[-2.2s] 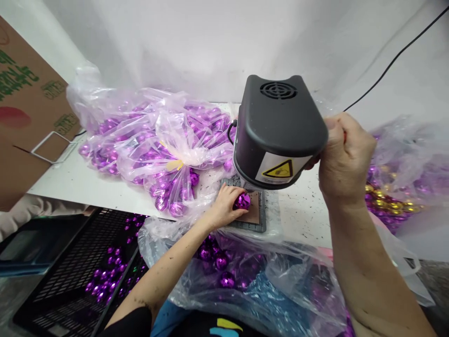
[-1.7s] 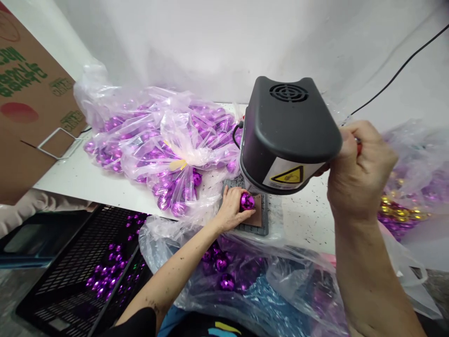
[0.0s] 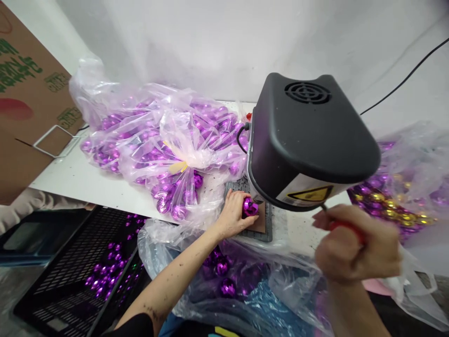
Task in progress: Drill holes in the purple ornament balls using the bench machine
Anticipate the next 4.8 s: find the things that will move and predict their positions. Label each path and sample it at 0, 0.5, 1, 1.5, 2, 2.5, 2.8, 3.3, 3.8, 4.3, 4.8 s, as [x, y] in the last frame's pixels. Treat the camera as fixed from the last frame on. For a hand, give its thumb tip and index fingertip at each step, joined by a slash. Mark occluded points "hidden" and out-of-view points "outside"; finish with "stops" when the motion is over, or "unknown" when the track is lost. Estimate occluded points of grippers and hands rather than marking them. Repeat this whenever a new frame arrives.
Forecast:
drill press lever with red knob: [345, 232] [356, 210] [369, 183] [385, 151] [386, 153] [386, 152] [386, 152] [385, 150] [385, 151] [365, 222] [341, 241]
purple ornament ball: [250, 207] [226, 254] hidden hidden hidden hidden hidden hidden hidden hidden hidden
purple ornament ball: hidden hidden hidden [221, 212] [230, 208] [239, 204] [243, 203] [249, 203] [250, 206] stops
left hand: [257, 214]/[254, 199] [238, 278]/[235, 233] [206, 182]/[207, 172] [217, 210]/[225, 206] [233, 205]/[234, 198] [248, 215]/[243, 195] [250, 212]/[245, 193] [256, 210]/[253, 194] [258, 215]/[252, 197] stops
right hand: [323, 214]/[311, 208] [352, 139]/[336, 154] [354, 129]/[339, 152] [363, 127]/[343, 151] [369, 128]/[341, 149] [370, 128]/[342, 150] [371, 128]/[343, 151] [367, 126]/[340, 150] [361, 126]/[337, 149] [329, 210]/[332, 205] [316, 226]/[311, 229]

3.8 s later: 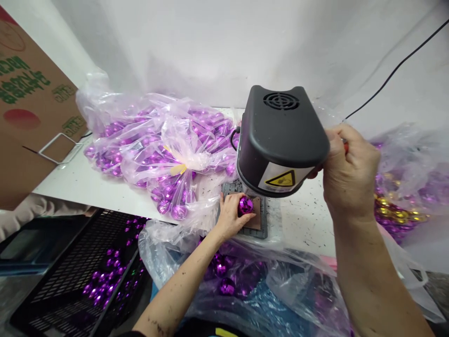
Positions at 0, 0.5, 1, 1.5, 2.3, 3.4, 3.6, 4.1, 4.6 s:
drill press lever with red knob: [345, 147] [336, 207] [320, 227] [312, 229] [326, 224] [343, 148] stops
purple ornament ball: hidden hidden hidden hidden hidden [217, 175] [227, 198] [241, 204] [246, 205]
left hand: [253, 213]/[248, 197] [252, 212]/[248, 197] [252, 212]/[248, 198] [252, 212]/[249, 197] [253, 213]/[248, 197] [222, 179]/[223, 172] [227, 197]/[231, 186] [248, 213]/[244, 197] [251, 212]/[247, 196]
right hand: [322, 127]/[313, 147] [308, 200]/[311, 196] [299, 215]/[296, 219] [295, 217]/[288, 216] [303, 207]/[299, 201] [316, 130]/[316, 148] [321, 127]/[319, 148] [323, 128]/[319, 148] [325, 129]/[318, 148]

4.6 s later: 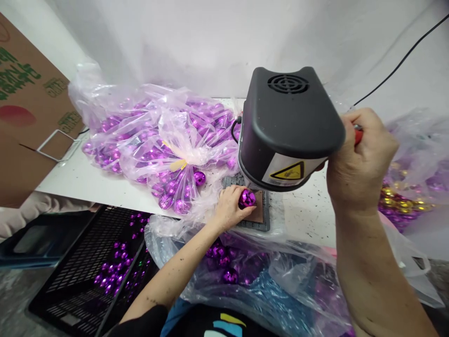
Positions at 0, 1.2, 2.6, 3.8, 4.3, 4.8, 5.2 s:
drill press lever with red knob: [358, 135] [320, 223] [357, 139] stops
purple ornament ball: [199, 178] [199, 178] [199, 178] [233, 199] [245, 199] stops
left hand: [253, 206]/[249, 190] [254, 206]/[249, 192] [223, 248]/[227, 220] [239, 202]/[235, 189] [251, 206]/[247, 191] [254, 205]/[250, 188] [255, 206]/[250, 190]
right hand: [338, 114]/[327, 137] [297, 211]/[295, 210] [329, 118]/[321, 131] [331, 118]/[324, 133] [331, 119]/[325, 133] [330, 119]/[325, 134] [334, 121]/[324, 134]

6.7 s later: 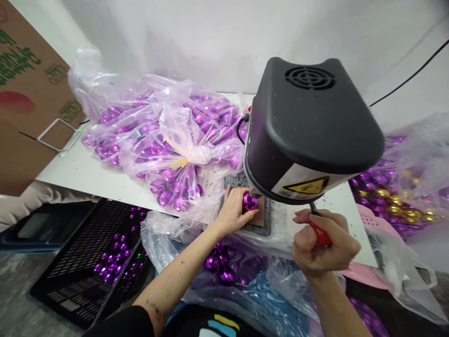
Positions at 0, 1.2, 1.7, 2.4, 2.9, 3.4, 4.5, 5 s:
drill press lever with red knob: [320, 234] [386, 145] [385, 145] [384, 143] [386, 143] [389, 145] [389, 144] [387, 168]
purple ornament ball: [250, 201] [234, 247] hidden hidden hidden hidden hidden hidden
purple ornament ball: hidden hidden hidden [210, 188] [209, 192] [231, 208] [249, 200] [249, 201]
left hand: [255, 209]/[252, 194] [243, 258]/[246, 227] [159, 187]/[154, 177] [213, 193]/[213, 180] [203, 183]/[214, 186] [234, 210]/[235, 197] [256, 210]/[253, 191] [255, 209]/[253, 191]
right hand: [298, 222]/[299, 217] [352, 126]/[341, 141] unknown

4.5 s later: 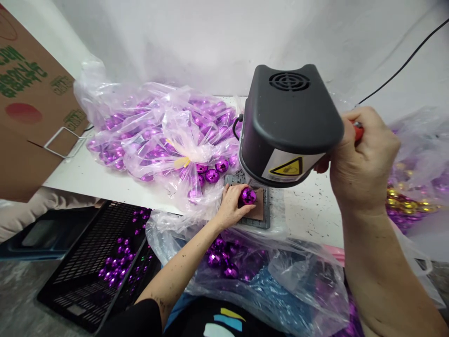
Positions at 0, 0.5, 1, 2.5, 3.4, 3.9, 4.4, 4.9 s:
drill press lever with red knob: [357, 133] [361, 155] [338, 211] [369, 160] [358, 131] stops
purple ornament ball: [213, 175] [213, 175] [213, 175] [213, 175] [213, 176] [226, 195] [242, 195] [248, 196]
left hand: [255, 204]/[251, 187] [254, 204]/[251, 187] [254, 204]/[251, 189] [255, 205]/[251, 187] [213, 178]/[217, 170] [225, 194]/[232, 190] [249, 200]/[245, 187] [255, 203]/[251, 189]
right hand: [334, 116]/[327, 134] [330, 147]/[326, 147] [309, 199]/[312, 194] [327, 156]/[325, 155] [326, 118]/[325, 131] [326, 115]/[327, 132] [328, 116]/[328, 132] [331, 115]/[328, 131]

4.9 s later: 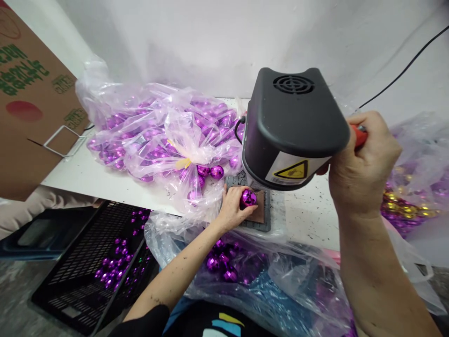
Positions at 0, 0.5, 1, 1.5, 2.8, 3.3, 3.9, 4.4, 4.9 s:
drill press lever with red knob: [358, 137] [339, 209] [320, 222] [310, 222] [354, 136] stops
purple ornament ball: [217, 172] [217, 172] [217, 172] [217, 172] [221, 176] [221, 169] [242, 195] [251, 199] [249, 197]
left hand: [255, 205]/[252, 191] [255, 204]/[252, 191] [255, 204]/[252, 192] [255, 205]/[252, 191] [224, 185]/[229, 175] [225, 175]/[224, 165] [245, 198]/[241, 187] [249, 206]/[250, 192] [256, 204]/[252, 190]
right hand: [336, 119]/[331, 135] [308, 197]/[315, 197] [300, 208]/[298, 211] [291, 212]/[292, 208] unknown

